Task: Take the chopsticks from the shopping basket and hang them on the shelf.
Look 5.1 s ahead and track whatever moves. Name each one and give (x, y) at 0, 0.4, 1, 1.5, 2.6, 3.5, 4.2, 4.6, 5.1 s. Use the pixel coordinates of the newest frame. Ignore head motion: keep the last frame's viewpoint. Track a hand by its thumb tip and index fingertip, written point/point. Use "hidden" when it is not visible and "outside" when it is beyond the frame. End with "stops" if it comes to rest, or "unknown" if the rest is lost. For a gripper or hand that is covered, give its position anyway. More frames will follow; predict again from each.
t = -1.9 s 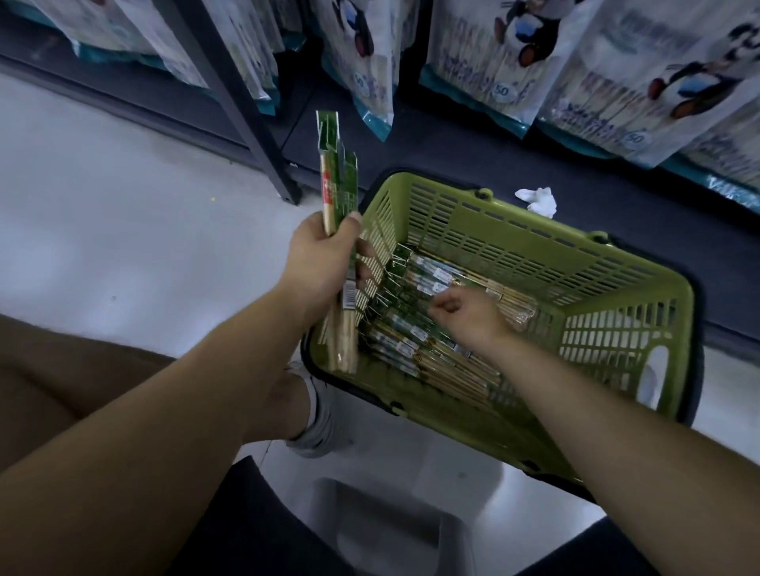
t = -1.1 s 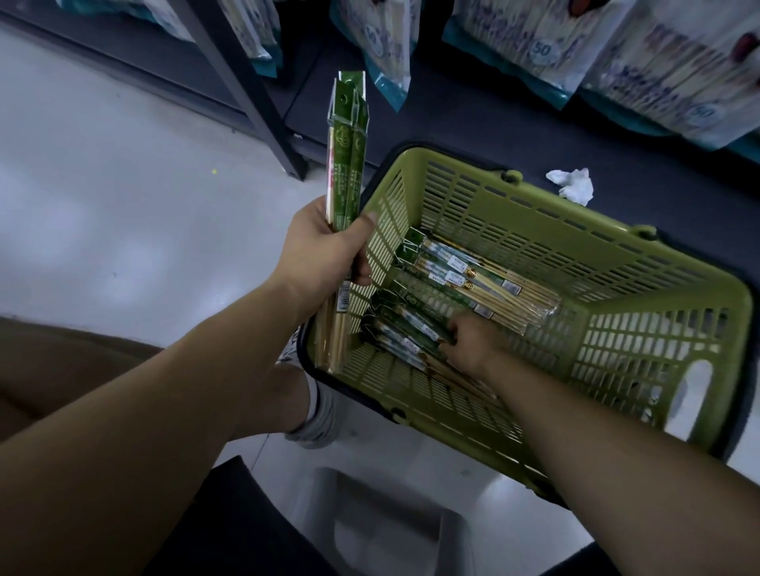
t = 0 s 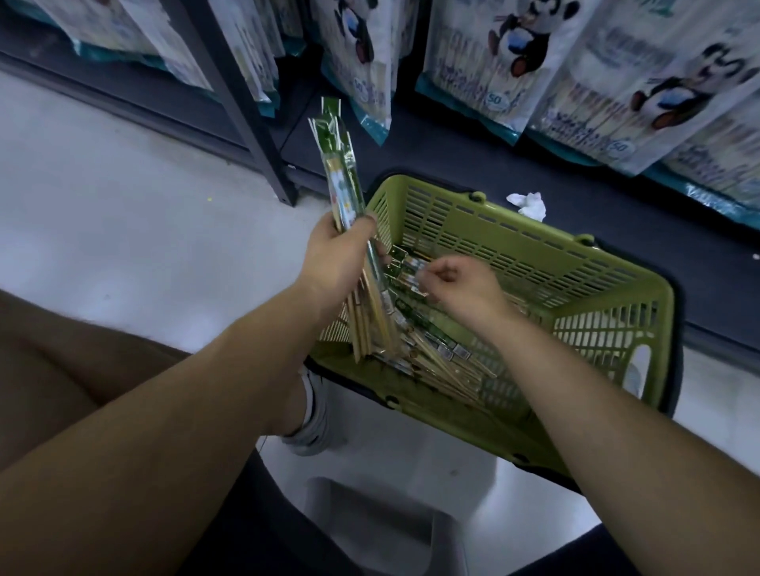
bundle of chopstick packs: (356, 238) (343, 251) (342, 250) (352, 249) (337, 249) (375, 258) hidden hidden hidden
red-labeled chopstick pack: (327, 245) (326, 246) (327, 245) (337, 249) (321, 239) (356, 250) hidden hidden hidden
left hand: (369, 216)/(364, 220) (364, 221)/(354, 230) (364, 222)/(354, 228) (377, 220)/(365, 231) (365, 223)/(352, 233) (403, 223)/(394, 224) unknown
right hand: (414, 273)/(417, 278) (415, 358)/(425, 343) (420, 355)/(431, 351) (415, 299)/(426, 310) (414, 374)/(423, 360) (448, 278)/(451, 287) unknown

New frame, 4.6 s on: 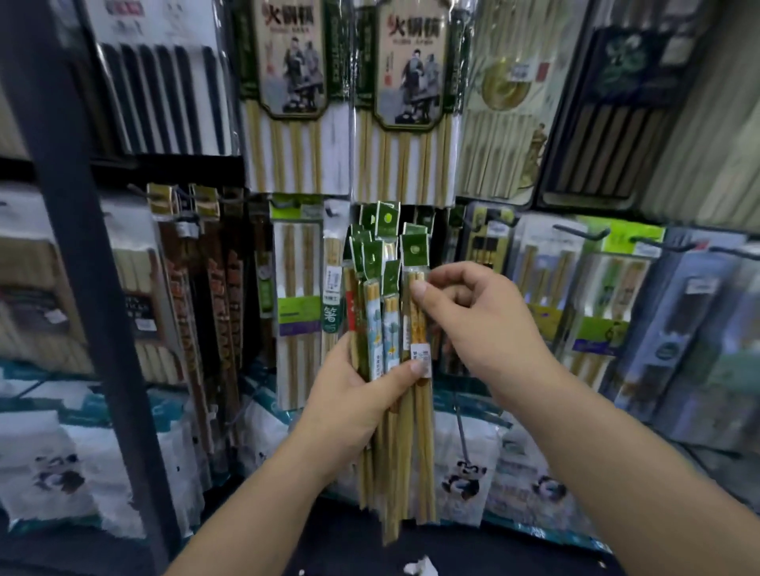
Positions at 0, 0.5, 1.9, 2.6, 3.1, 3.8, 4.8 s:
bundle of chopstick packs: (385, 368) (376, 344) (357, 347) (360, 353) (359, 356) (357, 359) (354, 361)
orange-patterned chopstick pack: (420, 371) (414, 349) (421, 335) (409, 304) hidden hidden hidden
orange-patterned chopstick pack: hidden (399, 333) (381, 348) (391, 350) (422, 337) (421, 336) (413, 329)
red-labeled chopstick pack: (357, 374) (351, 355) (333, 364) stops
left hand: (425, 363)/(396, 337) (412, 338)/(388, 312) (388, 344)/(371, 333) (397, 349)/(378, 319) (394, 346)/(378, 334) (384, 351)/(370, 336) (390, 341)/(382, 320)
right hand: (416, 279)/(421, 280) (411, 255)/(412, 257) (433, 229)/(425, 255) (422, 244)/(423, 271) (432, 228)/(419, 253) (432, 232)/(431, 269) (398, 264)/(389, 273)

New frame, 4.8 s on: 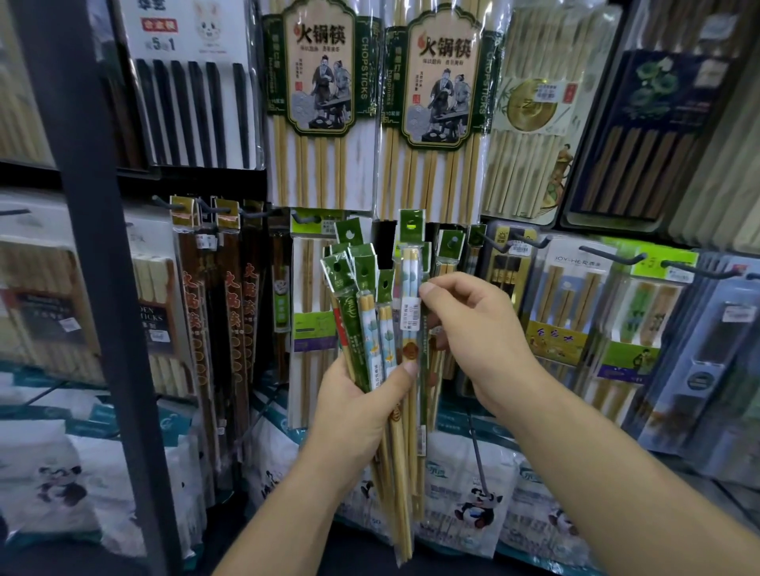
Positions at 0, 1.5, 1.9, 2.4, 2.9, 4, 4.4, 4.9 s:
blue-patterned chopstick pack: (410, 350) (402, 358) (416, 365) (453, 358) (435, 348) hidden hidden hidden
blue-patterned chopstick pack: hidden hidden hidden (380, 402) (378, 405) (437, 351) (438, 350) (436, 342)
blue-patterned chopstick pack: hidden hidden hidden hidden (392, 413) (388, 398) (389, 400) (402, 405)
left hand: (414, 362)/(404, 340) (407, 367)/(398, 352) (424, 377)/(409, 350) (412, 377)/(396, 360) (415, 379)/(401, 366) (418, 373)/(397, 378) (398, 358)/(394, 380) (407, 358)/(414, 366)
right hand: (423, 282)/(414, 291) (454, 250)/(463, 297) (434, 270)/(427, 287) (464, 246)/(454, 283) (455, 256)/(462, 299) (464, 238)/(457, 273) (466, 240)/(469, 284) (421, 287)/(412, 302)

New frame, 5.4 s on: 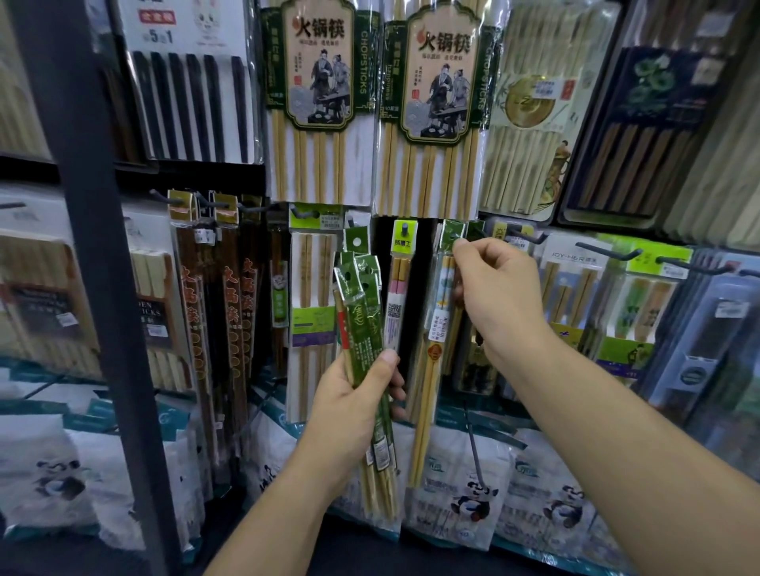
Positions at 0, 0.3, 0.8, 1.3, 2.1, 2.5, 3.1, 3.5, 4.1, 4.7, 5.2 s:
bundle of chopstick packs: (369, 378) (372, 379) (373, 382) (379, 389) (368, 384) (371, 383) (371, 384) (373, 383) (366, 385) (369, 393) (374, 392)
green chopstick pack: hidden hidden (376, 400) (385, 407) (433, 352) (438, 345) (422, 327) (433, 330) (423, 335) hidden hidden
green chopstick pack: hidden hidden hidden hidden (385, 388) (385, 387) (389, 391) (392, 393) (436, 347) (425, 329) (433, 334)
left hand: (395, 350)/(393, 364) (397, 356)/(397, 368) (398, 356)/(398, 361) (408, 363)/(411, 361) (383, 355)/(390, 360) (386, 355)/(393, 363) (390, 356)/(395, 358) (399, 358)/(402, 361) (393, 356)/(402, 361) (378, 345)/(385, 380) (394, 350)/(400, 366)
right hand: (461, 238)/(455, 267) (461, 237)/(454, 268) (457, 247)/(461, 275) (399, 296)/(398, 308) (466, 231)/(464, 269) (468, 228)/(480, 270) (445, 253)/(452, 268) (447, 257)/(454, 290) (466, 237)/(453, 264) (456, 249)/(451, 280) (414, 285)/(415, 298)

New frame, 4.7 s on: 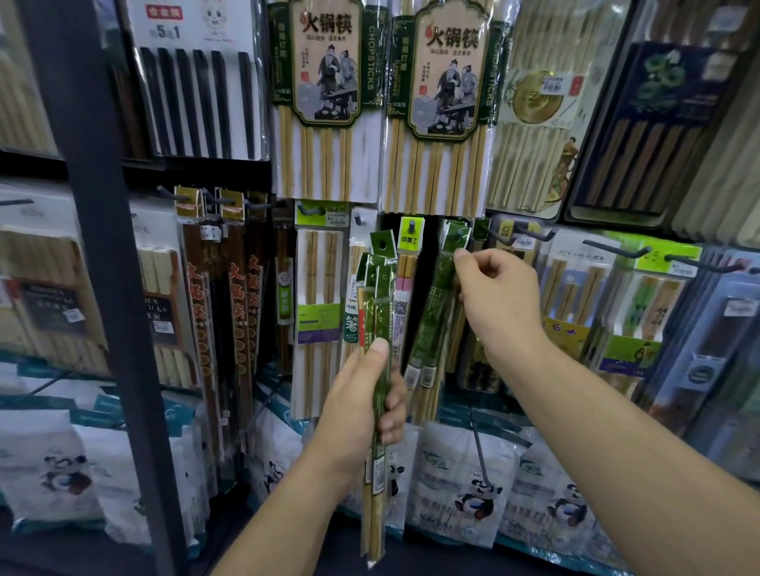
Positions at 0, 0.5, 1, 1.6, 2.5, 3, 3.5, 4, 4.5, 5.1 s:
bundle of chopstick packs: (376, 390) (382, 389) (372, 379) (380, 386) (373, 394) (374, 395) (373, 394) (378, 406) hidden hidden
green chopstick pack: hidden (394, 397) (429, 351) (439, 341) (445, 344) hidden hidden hidden hidden hidden
green chopstick pack: hidden hidden (380, 359) (394, 359) (434, 344) (435, 348) (436, 344) (440, 335) hidden hidden
green chopstick pack: hidden hidden hidden hidden (379, 398) (379, 399) (377, 397) (391, 400) (438, 339) (440, 323)
red-labeled chopstick pack: (365, 392) (368, 391) (362, 389) (365, 391) (364, 394) (364, 395) (363, 397) (375, 400) (371, 392) (401, 395)
left hand: (386, 342)/(392, 377) (402, 347)/(407, 363) (383, 346)/(397, 377) (396, 351)/(403, 370) (392, 346)/(412, 346) (395, 349)/(417, 352) (394, 350)/(414, 352) (415, 353)/(428, 355) (381, 335)/(402, 368) (417, 349)/(418, 364)
right hand: (463, 246)/(458, 277) (422, 282)/(423, 295) (468, 239)/(457, 267) (470, 246)/(465, 278) (465, 247)/(459, 282) (469, 250)/(466, 285) (467, 259)/(458, 292) (426, 283)/(419, 298) (470, 233)/(463, 264) (457, 259)/(444, 281)

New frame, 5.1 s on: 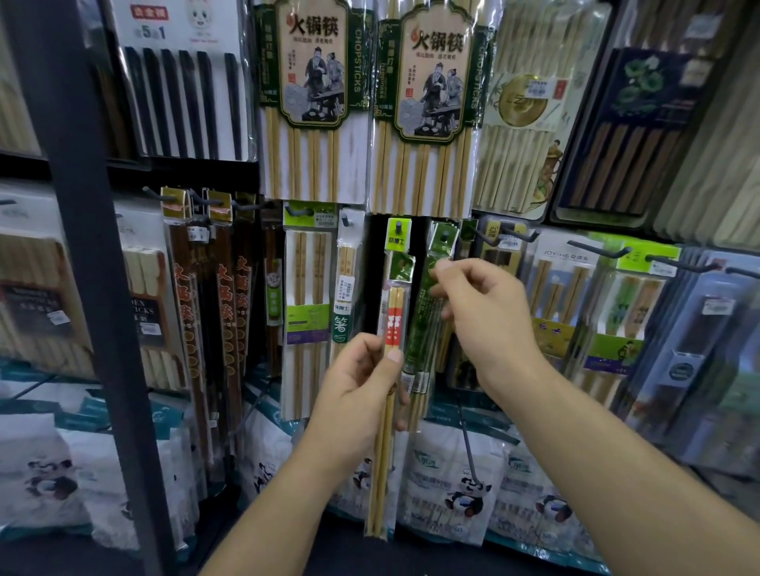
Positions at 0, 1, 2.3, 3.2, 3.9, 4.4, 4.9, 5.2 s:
red-labeled chopstick pack: (387, 394) (422, 350) (428, 325) stops
left hand: (403, 349)/(404, 364) (425, 347)/(429, 330) (437, 309)/(418, 303) (427, 253)/(422, 243) (427, 240)/(429, 237) (424, 272)/(438, 273) (418, 285)/(450, 295) (414, 289)/(447, 305)
right hand: (442, 260)/(429, 282) (460, 222)/(464, 270) (439, 316)/(418, 313) (450, 244)/(430, 239) (451, 233)/(438, 229) (446, 271)/(430, 268) (444, 294)/(425, 289) (439, 294)/(407, 296)

